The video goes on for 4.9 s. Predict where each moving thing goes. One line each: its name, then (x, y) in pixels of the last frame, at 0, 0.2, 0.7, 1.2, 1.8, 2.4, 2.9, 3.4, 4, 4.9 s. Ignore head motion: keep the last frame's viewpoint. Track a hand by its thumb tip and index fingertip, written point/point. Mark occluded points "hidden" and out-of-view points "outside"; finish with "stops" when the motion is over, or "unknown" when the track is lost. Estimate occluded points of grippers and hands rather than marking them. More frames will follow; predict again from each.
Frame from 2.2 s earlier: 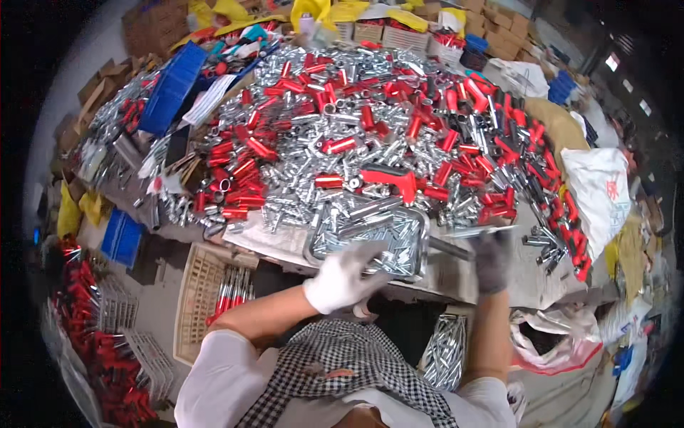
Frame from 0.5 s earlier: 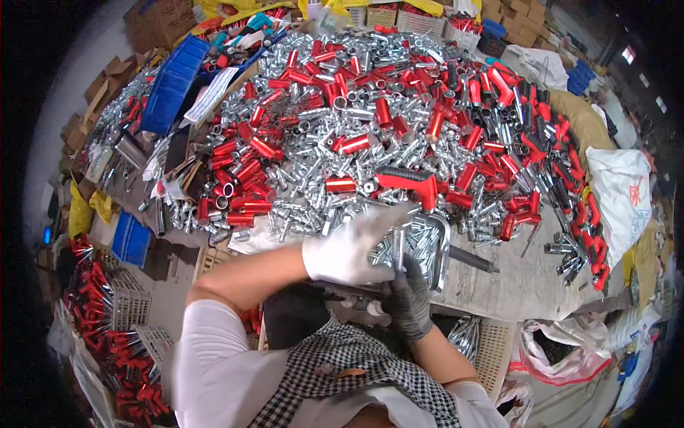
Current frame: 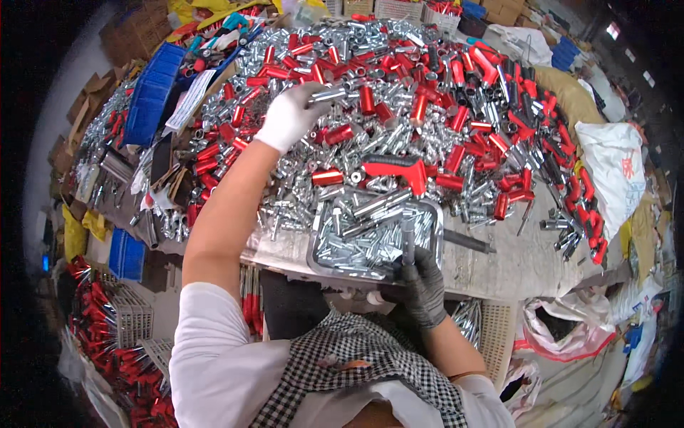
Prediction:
slim steel rod: (408, 244) (399, 251) (395, 253) (375, 311) (405, 280) (404, 298) hidden hidden hidden hidden
short silver metal tube: (328, 95) (316, 136) (283, 166) (358, 301) (379, 248) (370, 286) (402, 278) (434, 254) (436, 256) (438, 259)
left hand: (328, 108)/(327, 92) (312, 148)/(307, 128) (289, 177)/(291, 168) (361, 315)/(368, 299) (295, 161)/(297, 143) (349, 300)/(365, 277) (387, 292)/(406, 268) (515, 164)/(520, 159) (509, 180)/(515, 169) (510, 176)/(509, 171)
right hand: (403, 263)/(401, 253) (397, 272)/(398, 260) (395, 278)/(393, 265) (355, 332)/(364, 261) (413, 286)/(400, 277) (397, 308)/(403, 283) (399, 294)/(407, 269) (429, 260)/(432, 248) stops

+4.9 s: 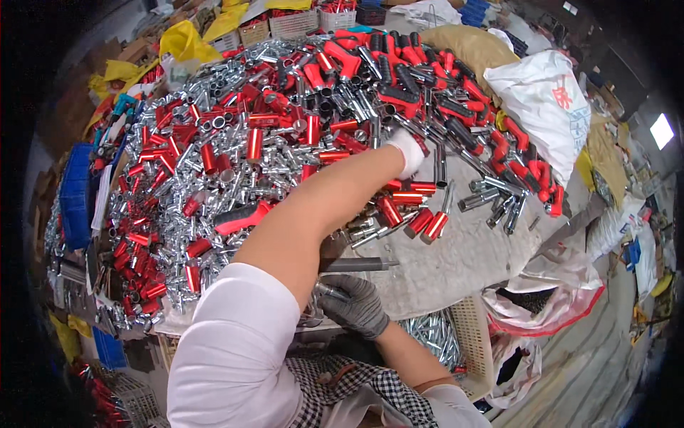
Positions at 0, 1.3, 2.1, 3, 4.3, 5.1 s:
short silver metal tube: (331, 291) (320, 282) hidden hidden hidden hidden
wide chrome barrel tube: hidden (204, 280) (259, 377) (293, 345) (261, 380) (263, 370)
left hand: (404, 162)/(403, 156) (207, 302)/(216, 274) (240, 380)/(239, 375) (258, 323)/(262, 316) (261, 396)/(254, 372) (256, 383)/(241, 368)
right hand: (319, 301)/(322, 283) (327, 299)/(329, 280) (272, 391)/(262, 350) (298, 364)/(300, 342) (277, 388)/(265, 367) (281, 377)/(268, 354)

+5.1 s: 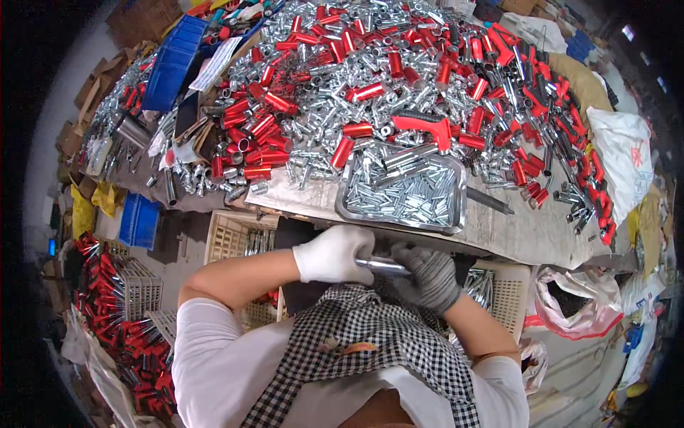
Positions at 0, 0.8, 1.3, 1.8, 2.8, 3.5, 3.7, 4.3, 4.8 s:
wide chrome barrel tube: (382, 266) (412, 226) (382, 253) (363, 283) (366, 290) hidden hidden hidden hidden
red metal sleeve: (369, 92) (367, 79) (372, 220) (368, 243) (386, 235) (372, 226) (368, 231) (357, 229) (353, 228)
left hand: (368, 279)/(358, 258) (373, 82)/(373, 61) (368, 220)/(377, 193) (372, 241)/(383, 225) (393, 264)/(396, 258) (379, 253)/(371, 245) (376, 255)/(370, 241) (365, 242)/(363, 222) (359, 243)/(354, 225)
right hand: (394, 279)/(396, 250) (415, 261)/(411, 235) (382, 277)/(365, 255) (430, 229)/(434, 225) (476, 178)/(478, 161) (486, 168)/(490, 163) (505, 167)/(504, 163) (404, 195)/(403, 146) (412, 124)/(427, 117)

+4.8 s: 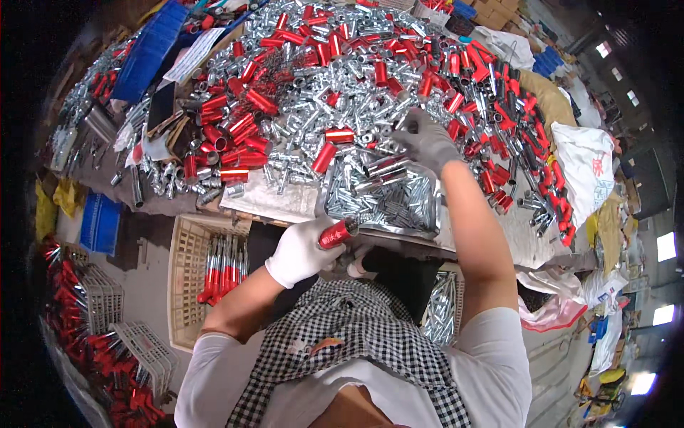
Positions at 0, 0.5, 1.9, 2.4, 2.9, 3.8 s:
wide chrome barrel tube: hidden hidden hidden (298, 222) (314, 178) hidden
red metal sleeve: (335, 234) (329, 242) (350, 263) (360, 251) (366, 236) (353, 273)
red and black pistol-grip handle: (415, 128) (431, 235) (399, 276) (404, 266) (396, 299) (399, 282)
left hand: (342, 249)/(337, 231) (318, 242)/(314, 235) (335, 266)/(329, 251) (335, 238)/(335, 232) (345, 210)/(342, 204) (331, 276)/(328, 271)
right hand: (394, 133)/(407, 127) (447, 254)/(425, 207) (390, 283)/(380, 258) (387, 288)/(381, 254) (402, 269)/(361, 257) (389, 295)/(376, 272)

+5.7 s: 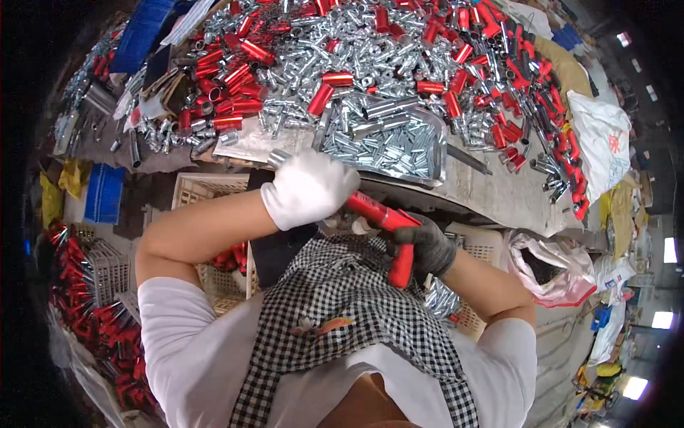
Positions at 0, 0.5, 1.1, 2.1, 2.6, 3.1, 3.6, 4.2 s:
red metal sleeve: (366, 205) (362, 214) (341, 227) hidden hidden hidden hidden hidden
red and black pistol-grip handle: (404, 244) (404, 228) (381, 242) (274, 239) (272, 244) hidden hidden hidden
small steel pin: hidden hidden hidden hidden (349, 128) (295, 177) (312, 167) (320, 166)
left hand: (336, 193)/(332, 184) (340, 225)/(329, 209) (321, 232)/(322, 224) (311, 187)/(321, 187) (316, 192)/(326, 177) (314, 190)/(326, 155) (313, 186)/(312, 165) (316, 193)/(315, 173)
right hand: (392, 240)/(383, 219) (391, 240)/(386, 216) (372, 247)/(368, 224) (366, 137)/(367, 112) (353, 123)/(345, 119) (307, 180)/(290, 174) (314, 51)/(303, 47) (315, 46)/(320, 45)

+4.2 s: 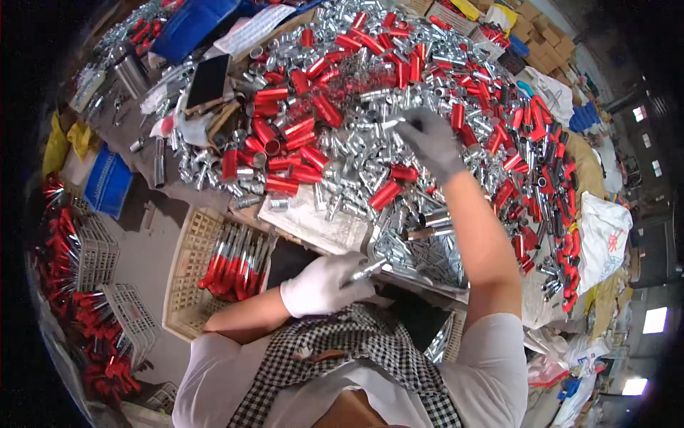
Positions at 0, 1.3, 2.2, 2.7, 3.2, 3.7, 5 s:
wide chrome barrel tube: (354, 275) (392, 310) (391, 317) (381, 306) (372, 296) (365, 287) hidden
red and black pistol-grip handle: hidden hidden hidden (334, 343) (392, 338) (430, 332) (390, 312)
small steel pin: (377, 265) (421, 310) hidden hidden hidden hidden hidden
silver metal nozzle: (392, 123) hidden hidden (387, 335) (385, 310) (336, 271) hidden
left hand: (369, 292)/(369, 270) (390, 328)/(387, 309) (383, 329)/(388, 312) (375, 336)/(381, 301) (376, 316)/(386, 298) (366, 287)/(384, 287) (385, 291)/(387, 298)
right hand: (397, 126)/(400, 125) (422, 309)/(428, 274) (404, 334)/(400, 309) (367, 363)/(357, 334) (355, 327)/(365, 294) (429, 324)/(411, 309) (386, 306)/(384, 301)

